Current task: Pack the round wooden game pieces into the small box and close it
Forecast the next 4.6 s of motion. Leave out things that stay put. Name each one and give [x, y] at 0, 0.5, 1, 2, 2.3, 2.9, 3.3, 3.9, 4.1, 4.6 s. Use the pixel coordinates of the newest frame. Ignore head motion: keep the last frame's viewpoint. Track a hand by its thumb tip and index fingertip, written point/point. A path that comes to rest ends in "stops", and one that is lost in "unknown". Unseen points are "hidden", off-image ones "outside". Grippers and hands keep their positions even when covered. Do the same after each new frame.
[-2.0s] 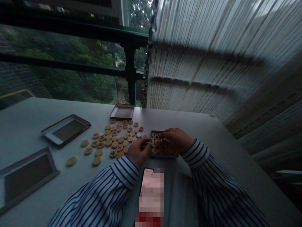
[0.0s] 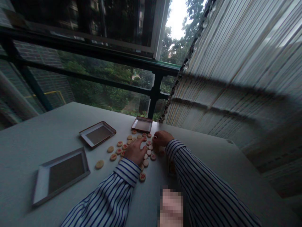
round wooden game piece: [156, 141] [157, 140] [166, 145] [198, 160] [198, 159] [197, 161] [196, 159] [201, 162] stops
left hand: [145, 146]/[147, 140] [145, 145]/[147, 140] [152, 147]/[153, 143] [182, 158]/[180, 156] [181, 159]/[177, 156] [184, 162]/[179, 159] [181, 161]/[178, 157] [171, 158]/[170, 156] stops
right hand: [154, 139]/[156, 140] [155, 138]/[156, 138] [162, 145]/[162, 142] [183, 164]/[180, 157] [184, 164]/[181, 158] [185, 161]/[180, 159] [185, 165]/[181, 159] [193, 165]/[190, 163] [192, 165]/[190, 164] [192, 166]/[190, 166]

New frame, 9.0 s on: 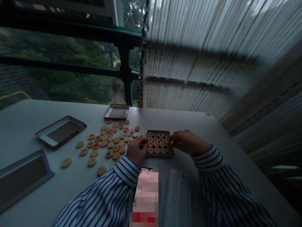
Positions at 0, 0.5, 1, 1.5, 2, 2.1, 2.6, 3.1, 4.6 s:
left hand: [146, 143]/[149, 141] [147, 142]/[148, 140] [147, 143]/[147, 140] [128, 151]/[130, 148] [88, 134]/[90, 132] [83, 134]/[86, 132] [89, 142]/[89, 137] [90, 145]/[93, 139] [92, 145]/[92, 142]
right hand: [169, 143]/[170, 144] [172, 132]/[170, 132] [173, 129]/[170, 128] [155, 133]/[153, 132] [130, 137]/[129, 138] [126, 137]/[126, 138] [108, 139]/[106, 137] [107, 145]/[104, 141] [106, 150]/[104, 146]

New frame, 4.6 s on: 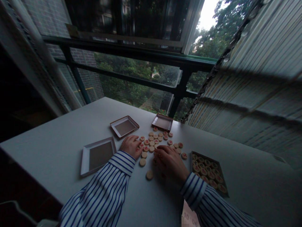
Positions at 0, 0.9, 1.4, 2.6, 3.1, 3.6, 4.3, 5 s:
round wooden game piece: hidden [145, 144] [149, 148] [187, 162] [199, 160] [200, 164] [205, 166] [204, 160]
left hand: [142, 146]/[141, 144] [146, 146]/[145, 142] [150, 150]/[150, 145] [189, 168]/[189, 162] [200, 164]/[200, 158] [200, 167]/[200, 164] [203, 167]/[203, 165] [201, 163]/[199, 161]
right hand: [157, 157]/[154, 152] [159, 155]/[155, 151] [165, 150]/[162, 147] [209, 158]/[202, 152] [217, 159]/[209, 156] [207, 165]/[203, 164] [209, 168]/[203, 166] [208, 170]/[202, 162]

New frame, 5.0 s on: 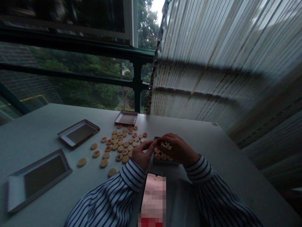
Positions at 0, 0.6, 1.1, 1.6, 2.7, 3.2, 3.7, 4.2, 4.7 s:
round wooden game piece: [158, 141] [168, 140] [173, 142] stops
left hand: [156, 144]/[156, 143] [153, 146]/[154, 143] [154, 150]/[156, 146] stops
right hand: [159, 148]/[156, 143] [169, 142]/[166, 139] [174, 144]/[172, 143] [174, 146]/[173, 145] stops

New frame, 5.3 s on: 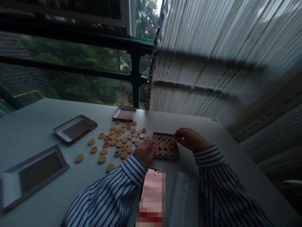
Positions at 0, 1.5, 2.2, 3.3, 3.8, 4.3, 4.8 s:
round wooden game piece: [137, 143] [136, 143] [136, 143] [152, 147] [154, 147] [154, 146] [155, 144]
left hand: [154, 147]/[156, 143] [138, 142]/[138, 136] [138, 144]/[137, 142] [154, 149]/[153, 147] [155, 150]/[155, 144] stops
right hand: [177, 138]/[175, 139] [161, 139]/[158, 136] [161, 140]/[158, 136] [164, 138]/[163, 139] [158, 146]/[156, 148] [157, 147]/[154, 146] [158, 145]/[155, 143]

